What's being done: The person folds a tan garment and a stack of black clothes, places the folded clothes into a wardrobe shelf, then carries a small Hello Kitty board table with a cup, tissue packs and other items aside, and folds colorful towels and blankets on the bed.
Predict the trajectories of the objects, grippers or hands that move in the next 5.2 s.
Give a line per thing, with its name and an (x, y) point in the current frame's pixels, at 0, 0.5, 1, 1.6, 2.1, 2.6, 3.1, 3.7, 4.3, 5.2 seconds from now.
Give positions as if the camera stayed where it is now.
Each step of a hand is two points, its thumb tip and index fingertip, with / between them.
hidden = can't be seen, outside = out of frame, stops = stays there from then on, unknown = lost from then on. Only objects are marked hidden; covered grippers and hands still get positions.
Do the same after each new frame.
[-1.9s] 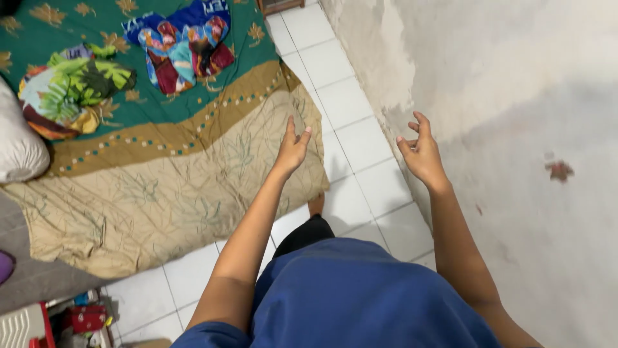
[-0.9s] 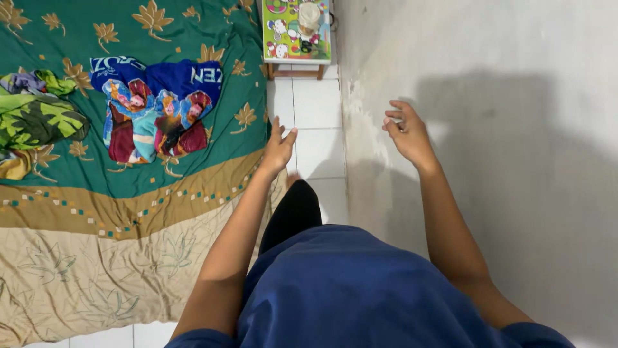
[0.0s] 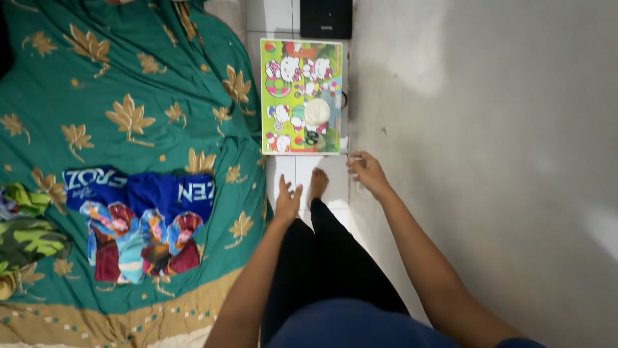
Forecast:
Hello Kitty folding table: (301, 97) (301, 97) (301, 97) (298, 103) (300, 100) (297, 96) (293, 95) (283, 92) (263, 123) (198, 320)
cream lidded cup: (316, 113) (316, 113) (320, 108) (305, 111) (290, 118) (283, 131) (277, 129) (261, 131) (203, 187) outside
black-handled scissors: (315, 138) (315, 138) (330, 131) (346, 122) (343, 120) (339, 119) (334, 114) (297, 99) (277, 123) outside
left hand: (300, 183)/(280, 172) (309, 139)/(287, 120) (328, 125)/(318, 91) (312, 120)/(296, 98) (298, 127)/(277, 108) (293, 140)/(268, 120) (285, 137)/(260, 120) (271, 140)/(242, 124) (221, 194)/(171, 193) outside
right hand: (353, 157)/(351, 153) (322, 141)/(320, 130) (315, 143)/(320, 129) (344, 111)/(343, 111) (343, 106)/(344, 107) (337, 105)/(342, 108) (325, 98)/(329, 101) (287, 105)/(291, 100) (267, 139)/(267, 126) outside

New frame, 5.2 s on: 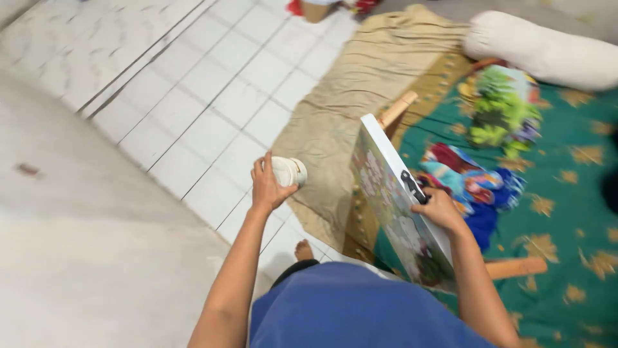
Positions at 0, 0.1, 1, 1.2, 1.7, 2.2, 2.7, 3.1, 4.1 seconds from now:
Hello Kitty folding table: (401, 208) (377, 192) (184, 57) (162, 31) outside outside outside outside outside
cream lidded cup: (288, 172) (265, 166) (108, 85) (90, 63) outside outside outside outside outside
black-handled scissors: (421, 194) (393, 178) (188, 37) (167, 11) outside outside outside outside outside
left hand: (296, 189)/(268, 152) (273, 183)/(243, 149) (120, 89)/(71, 77) (100, 64)/(55, 53) outside outside outside outside outside
right hand: (412, 210)/(418, 204) (388, 193)/(394, 188) (188, 47)/(192, 43) (166, 21)/(172, 18) outside outside outside outside outside

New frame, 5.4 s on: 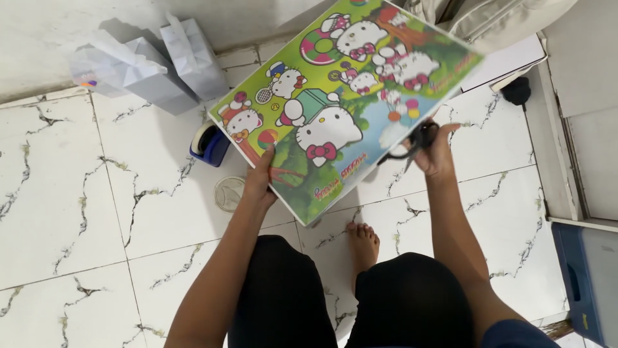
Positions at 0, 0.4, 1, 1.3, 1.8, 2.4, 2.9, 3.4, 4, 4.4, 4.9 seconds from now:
Hello Kitty folding table: (338, 104) (352, 110) (360, 104) (358, 96) (346, 67) (331, 72) (324, 64) (329, 60) stops
cream lidded cup: (231, 194) (231, 194) (231, 194) (231, 194) (231, 194) (231, 194) (231, 194) (231, 194) (231, 200) (216, 105) (379, 10)
black-handled scissors: (421, 140) (448, 148) (443, 158) (439, 150) (414, 144) (408, 139) (438, 112) (396, 72) (389, 76) stops
left hand: (271, 147)/(276, 143) (285, 147)/(280, 140) (270, 148)/(280, 159) (293, 160)/(303, 158) (250, 136)/(264, 130) (256, 148)/(261, 142) (246, 139)/(250, 135) (260, 110)/(245, 101) (209, 143)/(166, 126) (145, 112)/(110, 96) (303, 104)/(267, 62)
right hand: (457, 121)/(414, 112) (478, 123)/(446, 119) (453, 133)/(445, 131) (449, 127)/(441, 125) (426, 116)/(413, 120) (414, 110)/(406, 116) (413, 102)/(433, 108) (332, 82)/(350, 50) (244, 220)/(213, 190) (227, 130)/(226, 71) (372, 29)/outside

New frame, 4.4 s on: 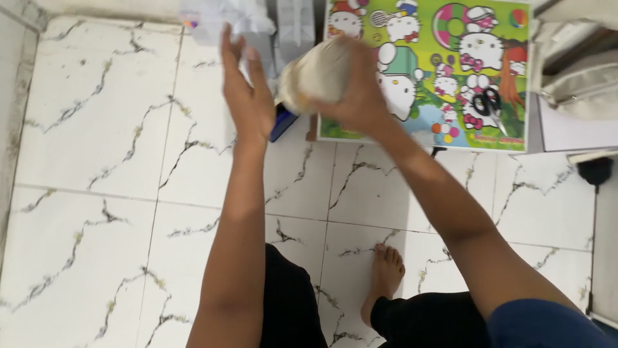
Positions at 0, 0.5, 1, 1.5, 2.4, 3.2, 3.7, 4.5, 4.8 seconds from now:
cream lidded cup: (315, 76) (503, 38) (513, 22) stops
blue tape dispenser: (282, 121) (282, 121) (282, 121) (281, 111) (284, 122) (255, 144) (301, 85) (483, 35) (479, 40)
left hand: (258, 58)/(230, 32) (398, 104)/(382, 51) (351, 102)/(329, 54) (248, 101)/(200, 67) (252, 116)/(214, 76) (244, 93)/(207, 57) (251, 51)/(236, 25) (336, 149)/(329, 92) (336, 149)/(329, 89)
right hand: (314, 105)/(343, 45) (484, 55)/(522, 28) (452, 57)/(463, 36) (285, 131)/(288, 120) (306, 125)/(308, 102) (263, 152)/(269, 134) (335, 95)/(340, 88) (483, 53)/(498, 49) (471, 61)/(513, 59)

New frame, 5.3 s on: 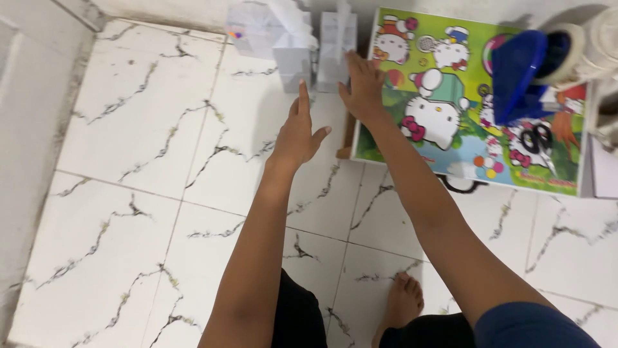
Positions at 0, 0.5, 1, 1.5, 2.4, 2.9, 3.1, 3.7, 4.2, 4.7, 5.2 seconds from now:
white paper bag: (335, 50) (340, 49) (341, 44) (343, 43) (499, 30) (509, 28) stops
white paper bag with frilly top: (294, 50) (294, 50) (294, 50) (294, 50) (294, 50) (294, 50) (302, 36) (379, 6) (446, 13) outside outside
white paper bag with colorful stickers: (251, 30) (251, 30) (251, 30) (251, 30) (251, 30) (251, 30) (251, 30) (251, 30) (251, 30) (251, 30) (265, 29)
left hand: (328, 130)/(297, 81) (292, 140)/(254, 92) (294, 143)/(257, 93) (288, 142)/(250, 95) (358, 145)/(341, 90) (301, 140)/(267, 91) (276, 143)/(237, 97) (313, 143)/(286, 92) (350, 140)/(324, 83) (287, 130)/(244, 93) (265, 151)/(217, 120)
right hand: (343, 85)/(351, 56) (317, 76)/(349, 58) (320, 72)/(352, 48) (319, 66)/(351, 58) (499, 26)/(577, 9) (295, 78)/(298, 39) (284, 72)/(308, 41) (371, 14)/outside (449, 6)/outside (309, 74)/(310, 47) (295, 68)/(289, 34)

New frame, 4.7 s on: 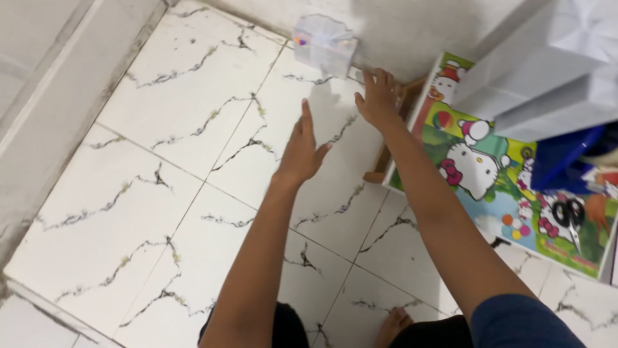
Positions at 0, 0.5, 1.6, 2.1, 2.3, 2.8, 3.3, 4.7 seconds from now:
white paper bag with colorful stickers: (324, 45) (328, 45) (395, 86) (509, 131) (505, 134) (502, 133) (502, 133) hidden
left hand: (329, 145)/(300, 101) (303, 158)/(268, 118) (355, 130)/(323, 88) (448, 177)/(443, 129) (455, 167)/(443, 120) (468, 183)/(470, 151) (476, 234)/(491, 210) unknown
right hand: (357, 96)/(366, 72) (344, 86)/(347, 54) (423, 118)/(445, 96) (534, 171)/(551, 155) (519, 185)/(552, 158) (518, 209)/(540, 178) (571, 235)/(568, 215) unknown

